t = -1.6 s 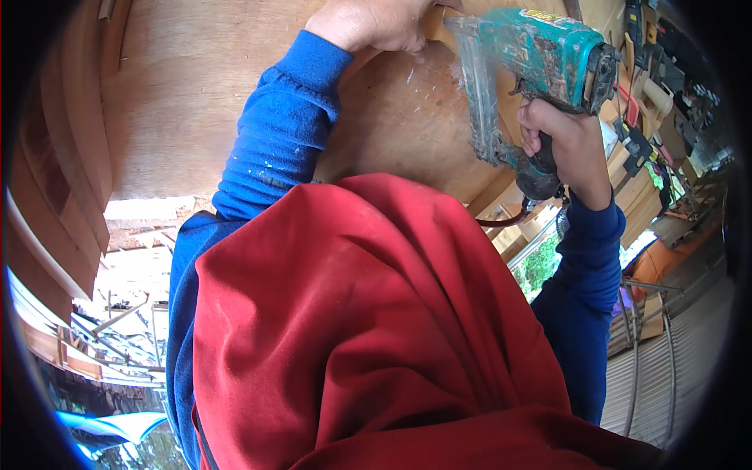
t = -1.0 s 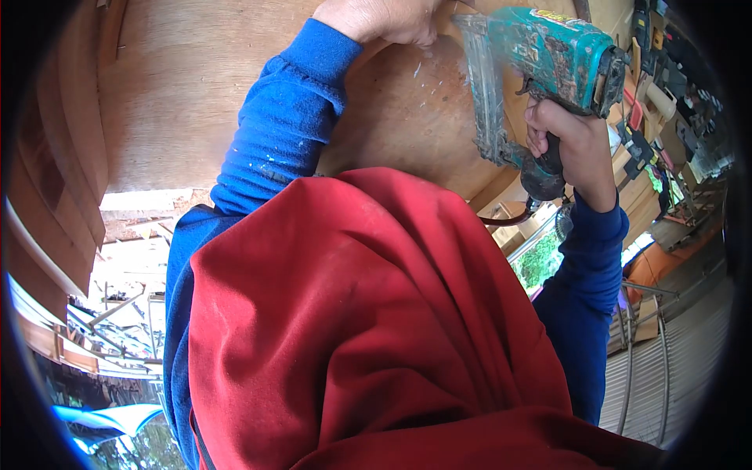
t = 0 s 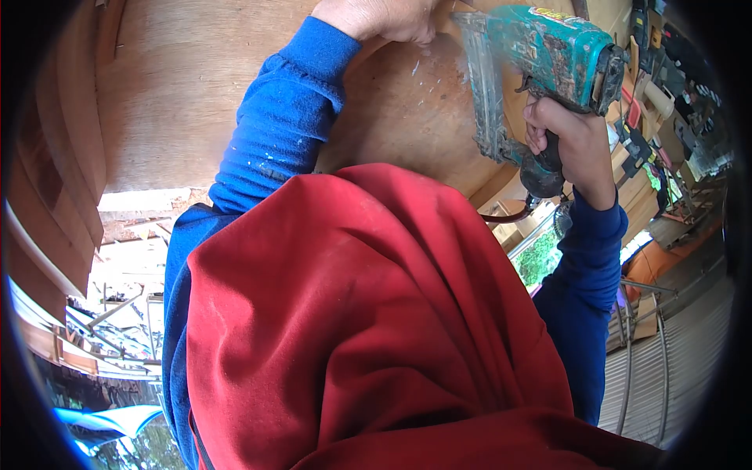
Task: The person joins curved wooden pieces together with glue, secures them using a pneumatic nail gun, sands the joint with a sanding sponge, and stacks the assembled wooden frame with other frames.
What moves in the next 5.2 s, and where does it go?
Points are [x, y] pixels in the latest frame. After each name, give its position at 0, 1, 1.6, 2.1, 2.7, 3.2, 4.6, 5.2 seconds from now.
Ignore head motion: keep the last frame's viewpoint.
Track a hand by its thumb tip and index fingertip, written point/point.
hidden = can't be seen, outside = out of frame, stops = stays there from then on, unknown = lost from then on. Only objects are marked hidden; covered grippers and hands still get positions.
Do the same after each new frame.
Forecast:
teal pneumatic nail gun: [541, 74] [548, 87] [542, 72] [538, 71] [546, 71] [570, 61] [560, 50] [571, 79]
curved U-shaped wooden frame: [513, 106] [469, 54] [462, 51] [460, 52] [462, 47] [482, 63] [500, 76] [502, 78]
red air hose: [503, 217] [509, 218] [507, 208] [504, 208] [512, 208] [532, 229] [549, 235] [557, 246]
left hand: [428, 22]/[466, 6] [425, 24]/outside [433, 20]/[465, 4] [427, 20]/[463, 4] [433, 26]/[464, 8] [433, 27]/outside [417, 31]/[431, 10] [423, 27]/[442, 0]
right hand: [534, 106]/[531, 110] [532, 123]/[528, 125] [538, 109]/[521, 97] [534, 109]/[514, 81] [538, 107]/[519, 85] [565, 86]/[548, 82] [545, 41]/[535, 53] [542, 46]/[542, 49]

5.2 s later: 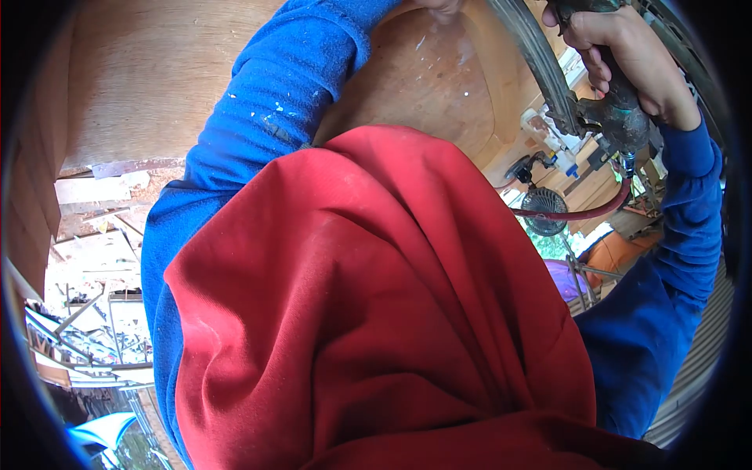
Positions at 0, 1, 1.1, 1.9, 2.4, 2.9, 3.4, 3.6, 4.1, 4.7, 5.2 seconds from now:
teal pneumatic nail gun: [593, 70] [630, 205] [632, 209] [623, 69] [540, 2] [519, 2] [519, 8] [522, 13] outside [490, 230] [497, 172]
red air hose: [576, 215] [554, 269] [565, 277] [463, 111] [301, 43] [284, 43] [228, 56] [225, 50] outside [523, 148] [439, 177]
right hand: [572, 39]/[571, 41] [629, 263]/[645, 200] [657, 278]/[674, 226] [610, 221]/[660, 190] [579, 98]/[576, 48] [562, 75]/[552, 29] [554, 65]/[544, 34] [550, 64]/[546, 39] [565, 85]/[567, 49] [483, 252]/[493, 240] [499, 201]/[514, 185]

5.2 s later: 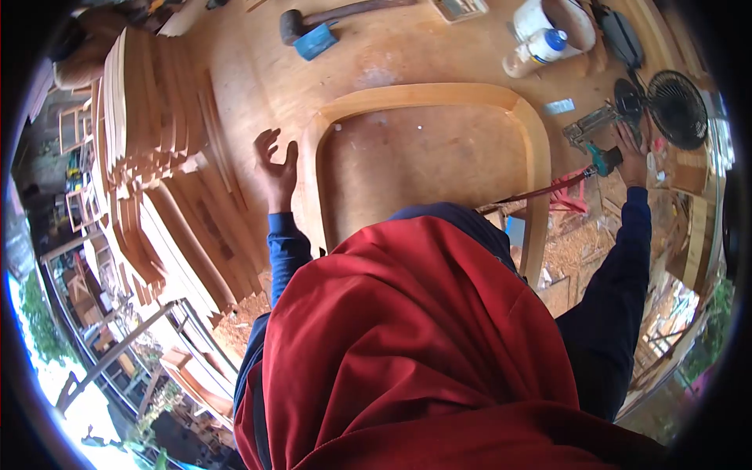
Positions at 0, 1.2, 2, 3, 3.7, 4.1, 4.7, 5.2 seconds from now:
teal pneumatic nail gun: [604, 132] [608, 112] stops
blue sanding sponge: [315, 42] [301, 105] [358, 114] [348, 43] stops
red air hose: [543, 192] [534, 186] [534, 186] [534, 186] [515, 189] [541, 297] [580, 256] [588, 229]
left hand: [294, 142]/[271, 129] [317, 103]/[297, 85] [375, 110]/[359, 90] [337, 177]/[296, 150] [472, 160]/[493, 122] [465, 165]/[482, 129] [425, 172]/[430, 137] [348, 191]/[328, 164]
right hand: [625, 156]/[612, 124] [616, 151]/[633, 142] [501, 141]/[508, 112] [535, 198]/[568, 189] [474, 208]/[477, 199] [556, 282]/[559, 271] [569, 275]/[576, 263] [566, 240]/[567, 234]

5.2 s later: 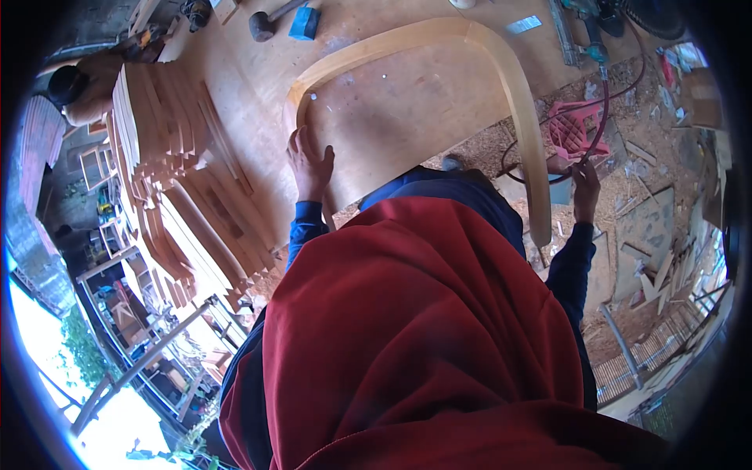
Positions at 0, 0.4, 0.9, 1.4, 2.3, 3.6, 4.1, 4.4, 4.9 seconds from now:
curved U-shaped wooden frame: [382, 45] [381, 44] [383, 22] [352, 22] outside [92, 138] [98, 113] [107, 197] [84, 210]
red air hose: [593, 143] [600, 123] stops
left hand: [329, 149]/[303, 126] [328, 157]/[296, 140] [404, 55]/outside [308, 121]/[271, 125] unknown
right hand: [576, 167]/[576, 160] [555, 178]/[545, 178] [556, 202]/[552, 180] [557, 213]/[555, 172] [417, 166]/[425, 102] unknown

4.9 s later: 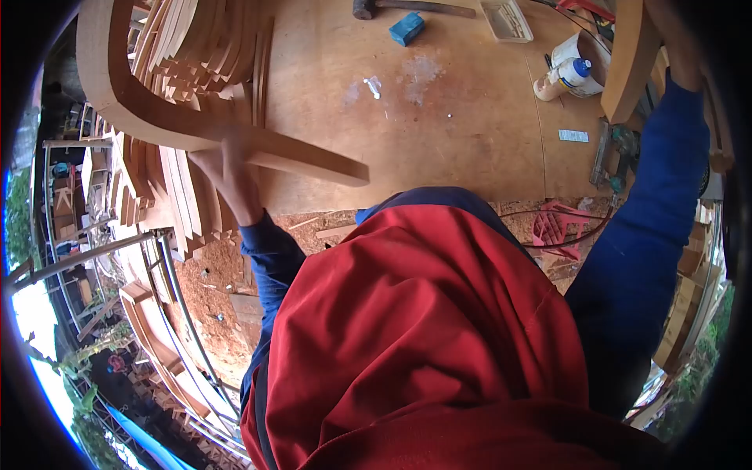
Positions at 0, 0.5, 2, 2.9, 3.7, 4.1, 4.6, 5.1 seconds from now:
curved U-shaped wooden frame: [106, 65] [306, 86] [334, 76] [345, 67] [369, 61] [370, 63] [357, 66] [336, 81]
blue sanding sponge: [407, 28] [407, 28] [362, 73] [432, 74] [473, 51] [473, 51] [473, 51] [470, 40]
left hand: [228, 130]/[205, 125] [273, 225]/[263, 224] [322, 60]/[317, 56] [324, 57]/[319, 56] [379, 73]/[371, 53] [396, 70]/[375, 53] [376, 52]/[366, 44] [367, 49]/[362, 55]

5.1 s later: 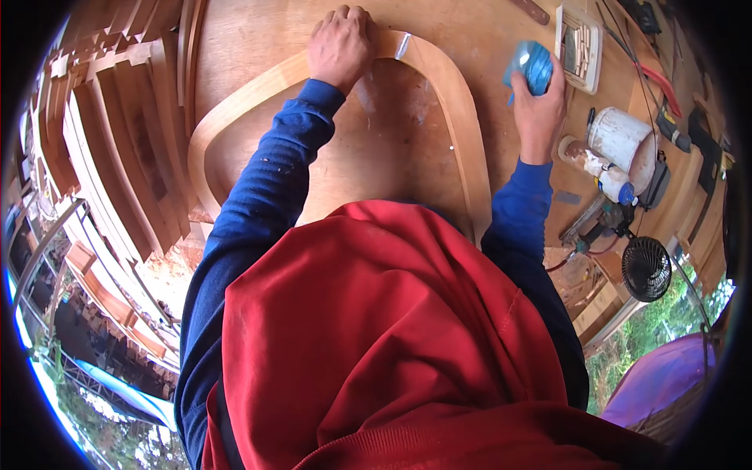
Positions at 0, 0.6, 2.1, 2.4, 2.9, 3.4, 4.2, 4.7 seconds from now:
teal pneumatic nail gun: [599, 223] [599, 223] [599, 223] [599, 223] [599, 223] [606, 224] [618, 291] [568, 119]
curved U-shaped wooden frame: [305, 65] [303, 67] [301, 65] [303, 65] [329, 53] [387, 40] [313, 63] [296, 68]
blue sanding sponge: [530, 68] [391, 76] [457, 12] [407, 29] [477, 15] stops
red air hose: [558, 266] [558, 266] [558, 266] [558, 266] [558, 266] [505, 263] [530, 327] [525, 264]
left hand: [369, 17]/[357, 23] [369, 18]/[357, 24] [372, 22]/[362, 24] [374, 22]/[362, 25] [371, 19]/[359, 24] [368, 19]/[354, 22] [372, 21]/[363, 21] [360, 27]/[356, 7]
right hand: [516, 70]/[548, 57] [388, 88]/[403, 84] [447, 8]/outside [396, 47]/[418, 27] [509, 103]/[550, 93] [586, 226]/[602, 230] [612, 300]/[622, 291] [554, 136]/[554, 135]

